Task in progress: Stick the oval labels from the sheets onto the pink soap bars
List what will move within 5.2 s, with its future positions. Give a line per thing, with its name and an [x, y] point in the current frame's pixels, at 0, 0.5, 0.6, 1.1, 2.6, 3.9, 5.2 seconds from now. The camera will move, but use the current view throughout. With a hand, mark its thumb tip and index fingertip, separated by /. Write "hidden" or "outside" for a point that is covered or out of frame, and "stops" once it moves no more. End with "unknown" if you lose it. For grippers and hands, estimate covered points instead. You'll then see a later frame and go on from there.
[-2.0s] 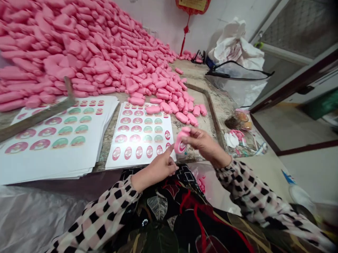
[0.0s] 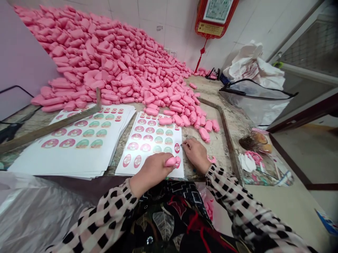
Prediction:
pink soap bar: [173, 162] [178, 163] [179, 163] [179, 163] [179, 163] [154, 159] [168, 170]
pink oval label: [177, 148] [177, 148] [177, 148] [177, 148] [177, 148] [152, 161] [168, 173]
left hand: [175, 166]/[174, 166] [181, 169]/[180, 159] [183, 169]/[181, 158] [182, 167]/[182, 159] [183, 169]/[182, 157] [147, 142]/[162, 149] [177, 197]/[183, 172]
right hand: [185, 145]/[184, 146] [184, 145]/[184, 146] [184, 146]/[183, 146] [184, 147]/[184, 149] [179, 145]/[183, 147] [157, 159]/[162, 160] [167, 182]/[167, 170]

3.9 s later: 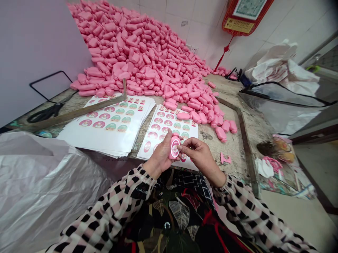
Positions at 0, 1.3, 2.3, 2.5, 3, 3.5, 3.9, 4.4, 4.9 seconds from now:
pink soap bar: [174, 148] [188, 158] hidden hidden hidden hidden hidden hidden hidden
pink soap bar: [221, 134] [221, 134] [221, 134] [221, 134] [210, 142] [185, 169] [191, 171] stops
pink oval label: [175, 148] [188, 161] hidden hidden hidden hidden hidden hidden hidden
left hand: [171, 130]/[183, 139] [197, 183]/[201, 163] [209, 183]/[207, 172] [208, 182]/[205, 172] [195, 158]/[199, 163] [199, 170]/[196, 166] [190, 175]/[196, 163] [189, 176]/[198, 163] [190, 176]/[199, 161]
right hand: [180, 147]/[183, 149] [189, 168]/[187, 159] [232, 196]/[229, 192] [228, 153]/[227, 152] [216, 149]/[212, 141] [208, 154]/[202, 151] [202, 153]/[199, 153] [200, 156]/[198, 156] [197, 154]/[199, 156]

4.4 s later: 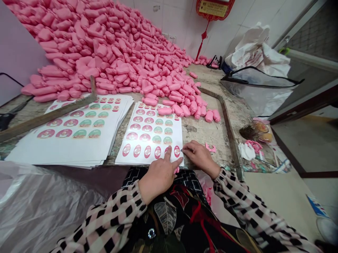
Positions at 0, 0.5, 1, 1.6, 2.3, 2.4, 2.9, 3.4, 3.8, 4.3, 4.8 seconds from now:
pink soap bar: [176, 169] [177, 170] [177, 169] [158, 157] [158, 158] [159, 158] [160, 161] [168, 166] [192, 174] hidden hidden
pink oval label: [177, 151] [177, 151] [178, 149] [165, 157] [160, 159] [161, 159] [163, 161] [170, 167] [194, 177] hidden hidden
left hand: [174, 174]/[183, 159] [175, 174]/[183, 157] [176, 173]/[185, 157] [154, 139]/[168, 143] [150, 141]/[167, 143] [150, 141]/[168, 143] [170, 164]/[169, 148] [180, 173]/[178, 154] [190, 201]/[191, 161] [156, 149]/[159, 141] [157, 149]/[160, 141]
right hand: [184, 151]/[183, 151] [181, 149]/[183, 151] [182, 146]/[185, 149] [172, 153]/[175, 155] [166, 156]/[170, 158] [165, 156]/[169, 158] [168, 159]/[171, 160] [169, 158]/[169, 158] [195, 170]/[194, 165] [205, 175]/[201, 170] [165, 113]/[163, 110]

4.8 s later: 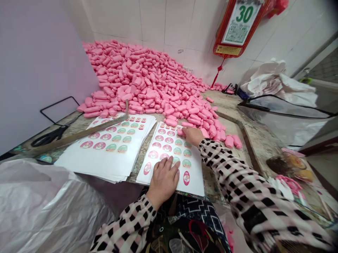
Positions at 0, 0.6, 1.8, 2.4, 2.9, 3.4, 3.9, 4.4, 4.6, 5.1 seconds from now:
pink soap bar: [181, 131] [197, 182] [186, 202] [187, 202] [187, 201] [179, 194] [172, 190] [173, 191] [171, 190] [183, 193]
pink oval label: [186, 178] [186, 178] [186, 178] [186, 178] [187, 178] [194, 169] [174, 192] [174, 192] [171, 193] [183, 198]
left hand: [177, 172]/[180, 163] [180, 171]/[181, 161] [181, 206]/[192, 189] [182, 205]/[193, 186] [181, 204]/[194, 185] [187, 196]/[185, 174] [165, 169]/[178, 172] [168, 172]/[179, 173] [167, 172]/[177, 171] [183, 182]/[184, 175]
right hand: [185, 135]/[183, 132] [209, 186]/[201, 176] [197, 176]/[197, 177] [195, 178]/[195, 181] [191, 176]/[194, 180] [198, 169]/[202, 173] [180, 191]/[183, 193] [179, 192]/[182, 194] [181, 192]/[186, 193] [186, 188]/[184, 186]

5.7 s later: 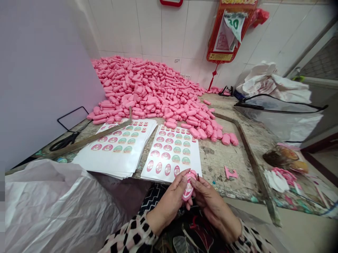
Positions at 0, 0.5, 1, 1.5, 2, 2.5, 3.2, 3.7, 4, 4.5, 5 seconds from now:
pink soap bar: [189, 186] [197, 191] [237, 218] hidden hidden hidden hidden hidden hidden hidden hidden
pink soap bar: hidden hidden hidden hidden hidden [184, 137] [187, 142] [184, 152] [167, 178] [177, 189] [178, 193]
pink oval label: [188, 189] [197, 193] hidden hidden hidden hidden hidden hidden hidden hidden hidden
small thin blade: hidden hidden hidden hidden hidden hidden hidden [196, 150] [191, 157] [185, 169] [183, 167]
left hand: [188, 178]/[191, 171] [201, 208]/[197, 179] [206, 206]/[200, 185] [188, 174]/[191, 166] [189, 178]/[188, 164] [189, 178]/[188, 163] [189, 178]/[188, 164] [181, 165]/[181, 155] [170, 165]/[174, 166] [178, 191]/[181, 181] [177, 196]/[183, 180]
right hand: [192, 180]/[189, 182] [198, 193]/[195, 189] [235, 223]/[233, 211] [239, 188]/[229, 180] [223, 132]/[222, 130] [192, 139]/[188, 132] [191, 144]/[192, 140] [184, 154]/[184, 155] [182, 184]/[179, 177] [187, 169]/[187, 170] [184, 168]/[185, 168]

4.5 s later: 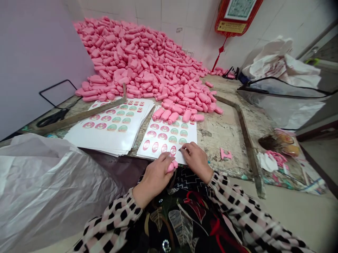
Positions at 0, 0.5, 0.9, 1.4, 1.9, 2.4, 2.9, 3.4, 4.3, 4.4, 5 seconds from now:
pink soap bar: [172, 167] [173, 170] [173, 170] [173, 170] [173, 171] [155, 161] [158, 162] [158, 163] [158, 163] [159, 163] [167, 167]
pink oval label: [173, 150] [173, 150] [173, 150] [173, 150] [174, 146] [174, 144] [158, 164] [158, 164] [158, 164] [159, 165] [167, 169]
left hand: [173, 168]/[176, 160] [172, 173]/[178, 159] [173, 171]/[179, 157] [173, 171]/[180, 157] [171, 173]/[179, 159] [151, 148]/[164, 151] [151, 149]/[164, 152] [152, 148]/[164, 152] [151, 148]/[165, 150] [151, 148]/[165, 150] [154, 149]/[170, 153]
right hand: [183, 149]/[182, 150] [180, 148]/[180, 149] [180, 151]/[180, 154] [177, 150]/[180, 153] [178, 144]/[181, 147] [176, 145]/[180, 148] [163, 161]/[167, 163] [162, 162]/[166, 164] [164, 165]/[166, 165] [165, 165]/[167, 164] [165, 160]/[169, 158]

